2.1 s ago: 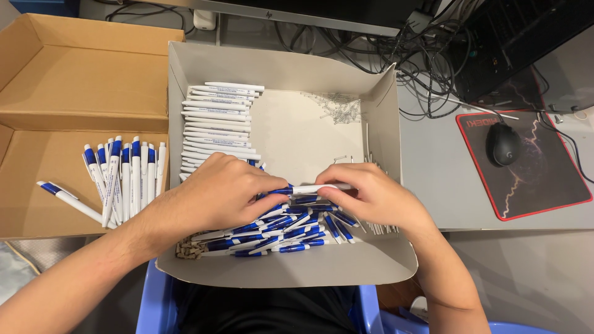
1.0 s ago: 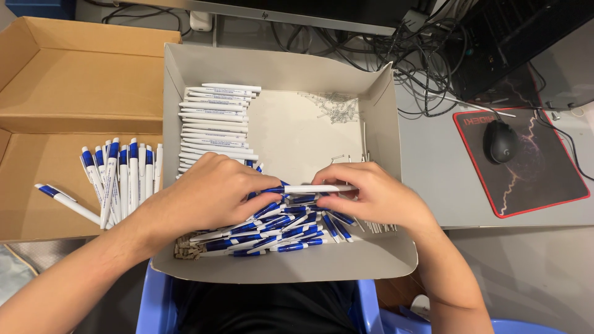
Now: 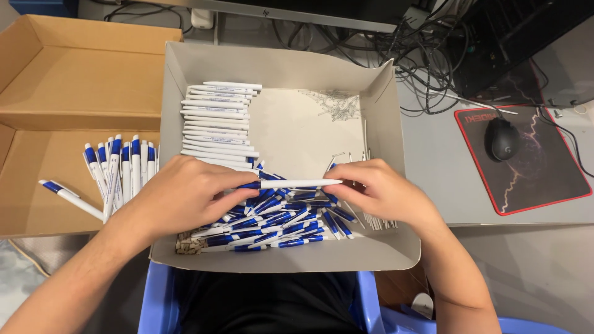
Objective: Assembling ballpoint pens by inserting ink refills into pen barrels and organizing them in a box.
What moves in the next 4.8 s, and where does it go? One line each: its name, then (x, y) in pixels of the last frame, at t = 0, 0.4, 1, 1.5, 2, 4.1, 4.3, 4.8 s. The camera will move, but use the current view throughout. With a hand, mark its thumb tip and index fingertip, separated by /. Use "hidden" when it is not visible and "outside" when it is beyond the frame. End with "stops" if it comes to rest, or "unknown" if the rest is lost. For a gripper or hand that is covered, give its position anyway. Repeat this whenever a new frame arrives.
left hand: (248, 191)/(261, 179) (249, 194)/(260, 182) (253, 196)/(262, 186) (254, 197)/(263, 187) (254, 199)/(264, 189) (178, 111)/(162, 123) (237, 144)/(226, 139) (325, 145)/(323, 141)
right hand: (329, 186)/(323, 191) (328, 187)/(322, 185) (328, 182)/(325, 192) (324, 192)/(322, 189) (322, 190)/(317, 189) (497, 220)/(472, 216) (444, 187)/(424, 185) (356, 161)/(364, 161)

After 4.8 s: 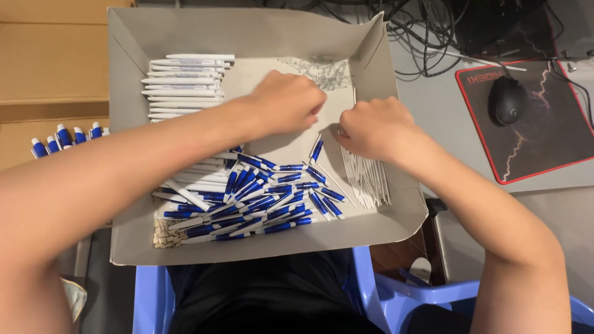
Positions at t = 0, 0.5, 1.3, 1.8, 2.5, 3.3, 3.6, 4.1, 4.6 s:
thin white ink refill: hidden hidden hidden hidden hidden (325, 131) (316, 137) (319, 142) (329, 132)
small metal spring: hidden hidden hidden hidden hidden (265, 125) (279, 137) (292, 144) (307, 131)
left hand: (311, 119)/(309, 115) (324, 119)/(320, 119) (285, 117)/(286, 113) (281, 132)/(283, 131) (308, 124)/(306, 138) (263, 129)/(263, 127) (275, 141)/(272, 137) (286, 148)/(284, 143) (250, 153)/(254, 148)
right hand: (345, 136)/(353, 134) (342, 142)/(352, 139) (343, 142)/(352, 141) (332, 124)/(340, 124) (165, 222)/(158, 206) (315, 130)/(311, 131) (310, 141)/(305, 140) (299, 148)/(299, 142) (321, 135)/(318, 131)

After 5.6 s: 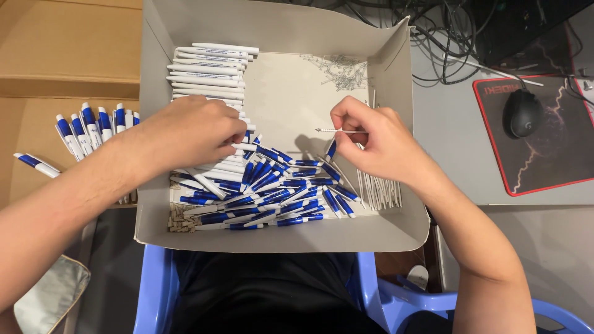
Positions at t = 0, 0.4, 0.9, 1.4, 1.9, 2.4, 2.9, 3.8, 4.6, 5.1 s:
thin white ink refill: (348, 132) (352, 134) (355, 139) (352, 139) (336, 143) (328, 142) (307, 144) hidden hidden hidden
small metal spring: (326, 130) (331, 136) (337, 143) (332, 141) (316, 146) hidden hidden hidden hidden hidden
white pen barrel: hidden hidden hidden (250, 133) (275, 146) (273, 150) (274, 150) (301, 149) (314, 136) (319, 138)
left hand: (227, 149)/(231, 144) (229, 151)/(231, 148) (231, 162)/(234, 157) (272, 137)/(269, 133) (287, 150)/(296, 145) (285, 153)/(295, 149) (287, 153)/(291, 149) (299, 153)/(303, 141) (256, 152)/(267, 145) (150, 181)/(158, 210)
right hand: (340, 136)/(336, 129) (346, 138)/(342, 135) (349, 145)/(346, 141) (345, 146)/(341, 141) (329, 147)/(326, 146) (327, 143)/(322, 143) (326, 143)/(306, 142) (309, 161)/(299, 154) (314, 149)/(307, 146) (315, 151)/(311, 148)

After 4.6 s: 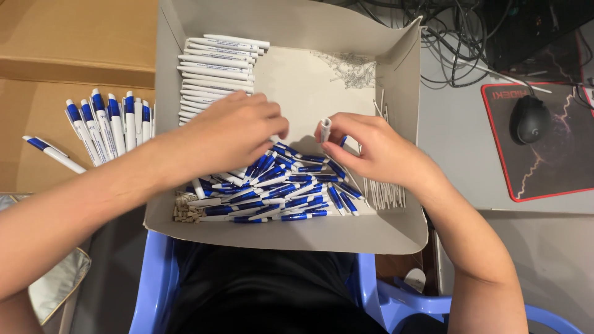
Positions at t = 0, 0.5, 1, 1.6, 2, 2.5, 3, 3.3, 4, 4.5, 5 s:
small beige plastic click insert: hidden hidden hidden hidden hidden (292, 117) (320, 111) (335, 123) (336, 124) (338, 127) (330, 125)
left hand: (265, 146)/(276, 139) (158, 170)/(166, 199) (162, 179)/(162, 208) (155, 173)/(161, 204) (181, 168)/(169, 177) (280, 117)/(283, 119) (315, 112)/(314, 114) (332, 119)/(333, 122) (332, 122)/(335, 128) (332, 125)/(338, 129) (328, 134)/(337, 122)
right hand: (324, 144)/(317, 140) (325, 146)/(321, 143) (321, 146)/(318, 144) (322, 144)/(317, 143) (323, 145)/(320, 143) (326, 150)/(330, 151) (328, 151)/(339, 153) (328, 152)/(335, 153) (329, 152)/(331, 151) (328, 152)/(332, 150) (331, 148)/(341, 149)

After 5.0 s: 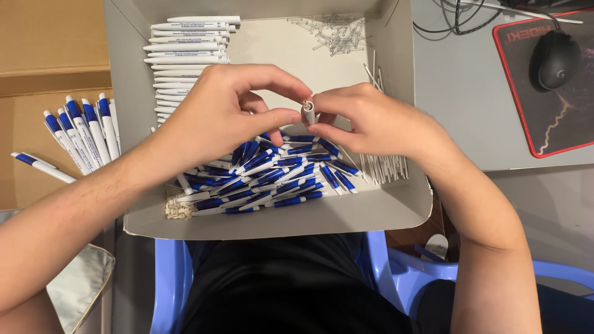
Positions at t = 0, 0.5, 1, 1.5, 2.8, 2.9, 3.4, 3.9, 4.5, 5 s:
white pen barrel: (310, 114) (332, 99) (324, 109) (319, 119) (314, 109) (312, 111) (315, 117) (315, 122) stops
small beige plastic click insert: (308, 104) (334, 81) (320, 91) (310, 108) hidden hidden hidden hidden hidden hidden
blue pen top with white clip: hidden (261, 129) (275, 101) (284, 88) (269, 104) (266, 113) (257, 128) (258, 127) (258, 130) (259, 133)
left hand: (299, 116)/(308, 101) (251, 134)/(259, 129) (272, 113)/(284, 99) (284, 94)/(288, 78) (272, 119)/(274, 104) (271, 126)/(280, 114) (259, 136)/(267, 123) (258, 137)/(268, 124) (259, 141)/(270, 130) (259, 142)/(269, 131)
right hand: (312, 129)/(325, 128) (330, 115)/(336, 113) (326, 123)/(344, 122) (324, 134)/(335, 131) (326, 117)/(318, 113) (325, 116)/(314, 114) (316, 120)/(302, 118) (318, 114)/(313, 129) (317, 123)/(309, 126) (314, 126)/(304, 124)

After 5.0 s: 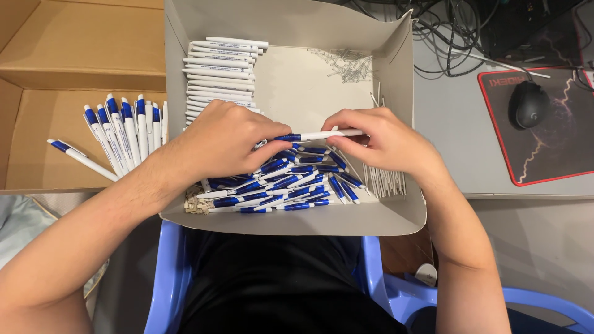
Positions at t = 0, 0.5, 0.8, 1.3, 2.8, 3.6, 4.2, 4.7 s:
white pen barrel: (333, 135) (333, 139) (332, 142) (334, 142) (335, 147) (334, 150) (331, 149) (330, 144)
blue pen top with white clip: (283, 138) (285, 141) (285, 143) (287, 145) (290, 148) (291, 150) (287, 149) (284, 145)
left hand: (283, 145)/(291, 137) (285, 147)/(293, 140) (286, 151)/(294, 143) (289, 152)/(297, 145) (292, 155)/(300, 149) (292, 157)/(300, 150) (290, 156)/(298, 149) (289, 151)/(298, 143)
right hand: (332, 136)/(323, 133) (331, 145)/(323, 136) (331, 138)/(324, 146) (327, 140)/(323, 148) (321, 151)/(320, 147) (318, 145)/(316, 152) (319, 154)/(315, 145) (323, 148)/(318, 141)

